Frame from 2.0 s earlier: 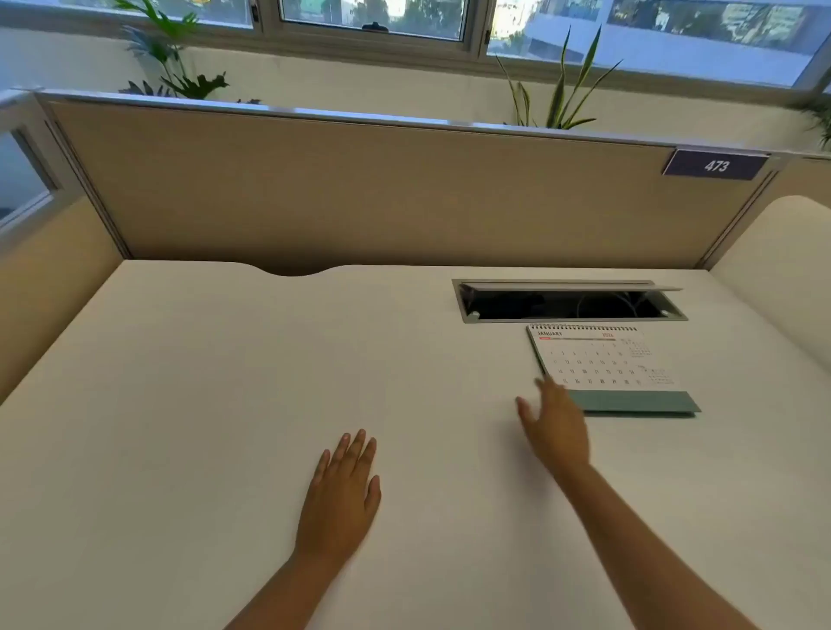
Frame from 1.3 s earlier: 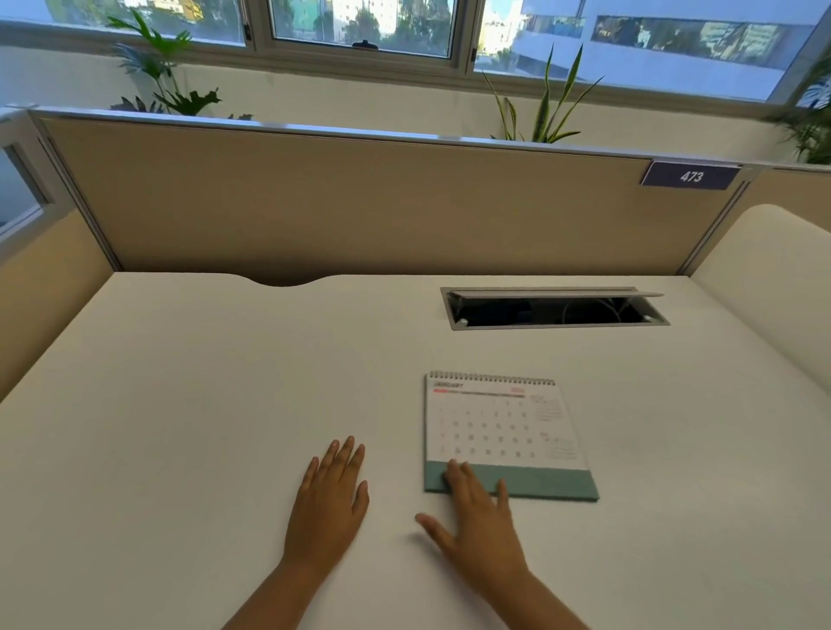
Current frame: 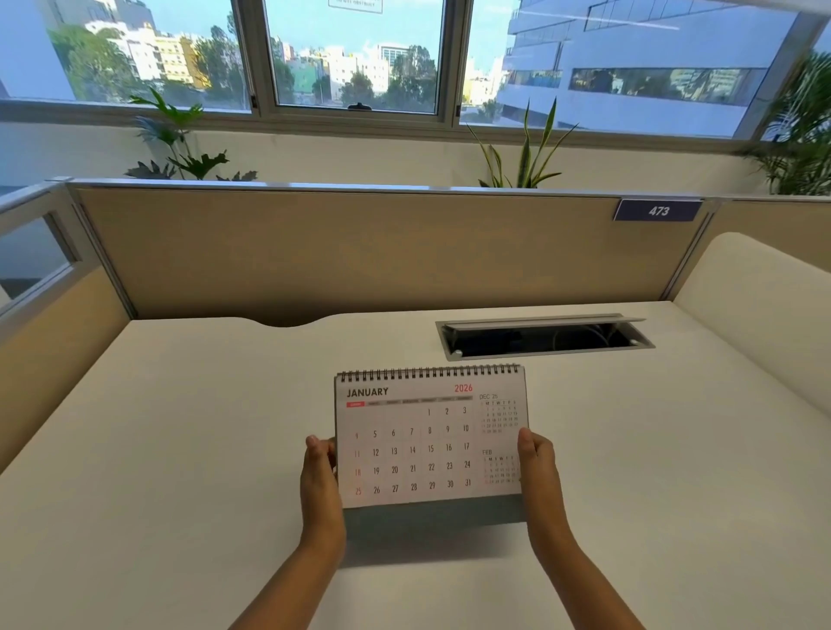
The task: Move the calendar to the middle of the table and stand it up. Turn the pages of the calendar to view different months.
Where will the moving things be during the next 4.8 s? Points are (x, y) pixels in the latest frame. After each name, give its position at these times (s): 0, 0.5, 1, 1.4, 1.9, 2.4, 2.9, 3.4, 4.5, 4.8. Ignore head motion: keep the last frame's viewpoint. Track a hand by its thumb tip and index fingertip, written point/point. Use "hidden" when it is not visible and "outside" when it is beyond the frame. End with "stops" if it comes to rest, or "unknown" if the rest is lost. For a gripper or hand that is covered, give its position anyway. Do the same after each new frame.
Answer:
spiral-bound desk calendar: (432, 451) (427, 446) (428, 467) (427, 472) (427, 473) (425, 469) stops
left hand: (313, 437)/(351, 447) (311, 441)/(346, 450) (315, 489)/(350, 483) (317, 499)/(350, 496) (321, 500)/(349, 498) (323, 501)/(344, 489) (325, 502)/(346, 495) (338, 375)/(345, 399) (336, 352)/(334, 356) (301, 351)/(335, 362)
right hand: (519, 428)/(511, 434) (520, 448)/(502, 445) (552, 436)/(524, 436) (520, 395)/(518, 440) (494, 401)/(508, 426) (504, 390)/(516, 386) (512, 389)/(508, 386) (513, 385)/(509, 384) (477, 499)/(488, 491) (475, 502)/(487, 488)

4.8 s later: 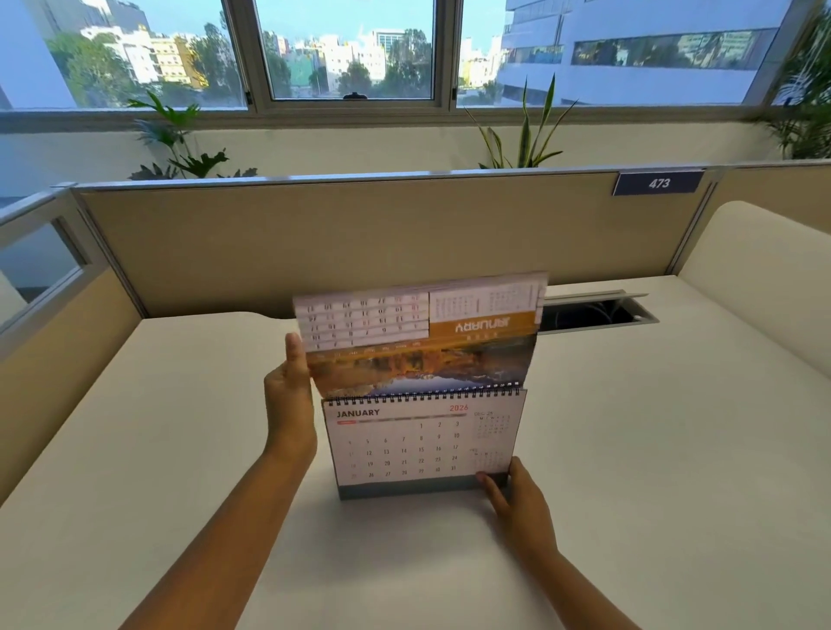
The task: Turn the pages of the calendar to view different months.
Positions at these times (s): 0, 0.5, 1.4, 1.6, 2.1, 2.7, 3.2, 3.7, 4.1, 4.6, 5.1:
left hand: (297, 336)/(331, 345) (302, 383)/(331, 410) (338, 381)/(337, 405) (342, 361)/(344, 387) (347, 360)/(353, 367) (333, 340)/(328, 346) (292, 339)/(328, 342) (365, 396)/(368, 397) (333, 365)/(342, 376) (328, 395)/(333, 414) (335, 393)/(345, 406)

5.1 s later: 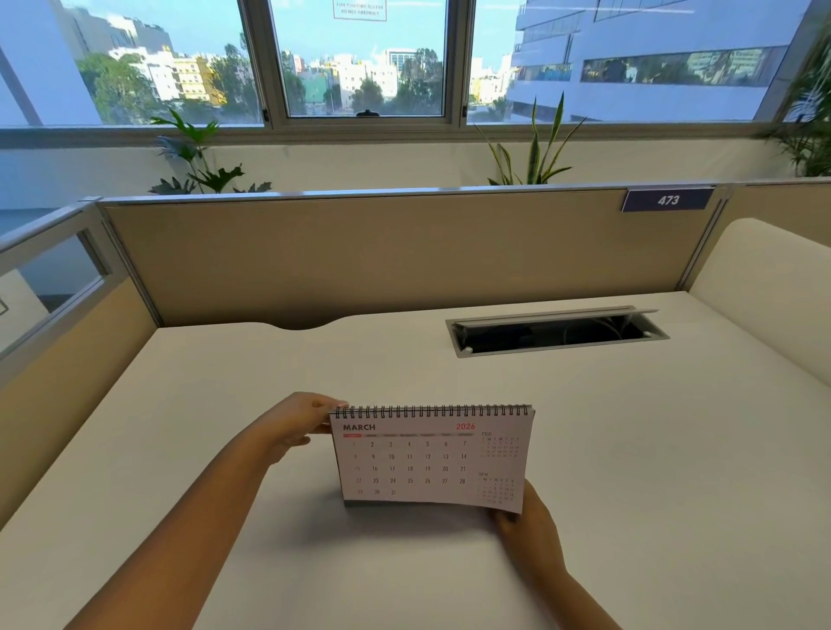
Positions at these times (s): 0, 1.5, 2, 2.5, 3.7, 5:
left hand: (345, 404)/(354, 417) (337, 362)/(334, 348) (291, 366)/(327, 393) (322, 381)/(340, 424) (355, 386)/(355, 403) (299, 389)/(327, 431)

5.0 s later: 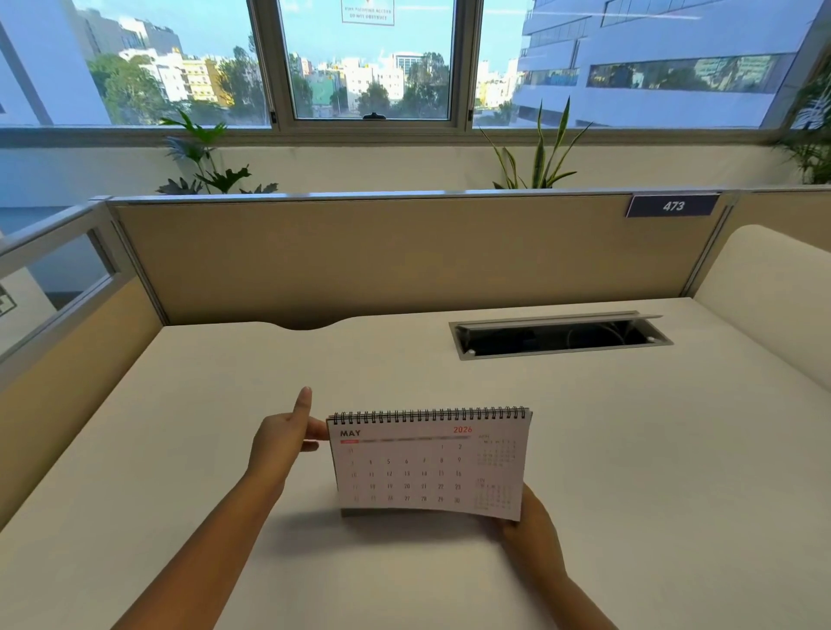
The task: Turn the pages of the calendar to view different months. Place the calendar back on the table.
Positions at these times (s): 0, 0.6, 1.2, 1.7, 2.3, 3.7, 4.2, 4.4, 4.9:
left hand: (303, 389)/(331, 430) (336, 374)/(342, 404) (343, 392)/(353, 391) (343, 379)/(339, 391) (342, 378)/(336, 370) (321, 390)/(337, 423) (329, 454)/(357, 471) (350, 484)/(370, 486) (328, 502)/(350, 486)
right hand: (487, 505)/(485, 496) (494, 508)/(488, 485) (494, 502)/(490, 480) (492, 500)/(488, 478) (492, 502)/(489, 481) (497, 504)/(486, 494) (488, 505)/(484, 486) (484, 493)/(485, 468) (484, 488)/(484, 474)

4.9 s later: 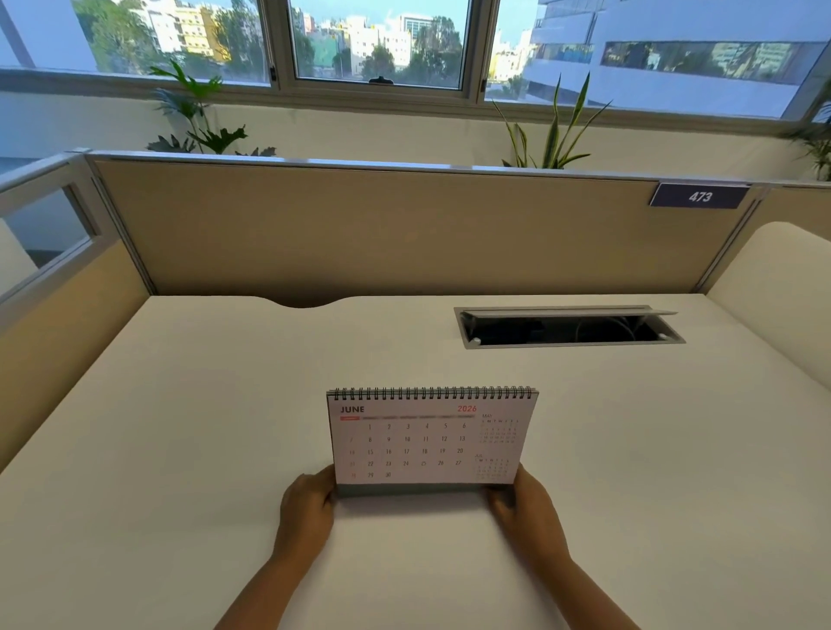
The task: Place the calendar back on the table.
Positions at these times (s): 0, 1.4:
left hand: (323, 495)/(346, 478) (329, 485)/(320, 499)
right hand: (488, 488)/(489, 473) (503, 485)/(508, 447)

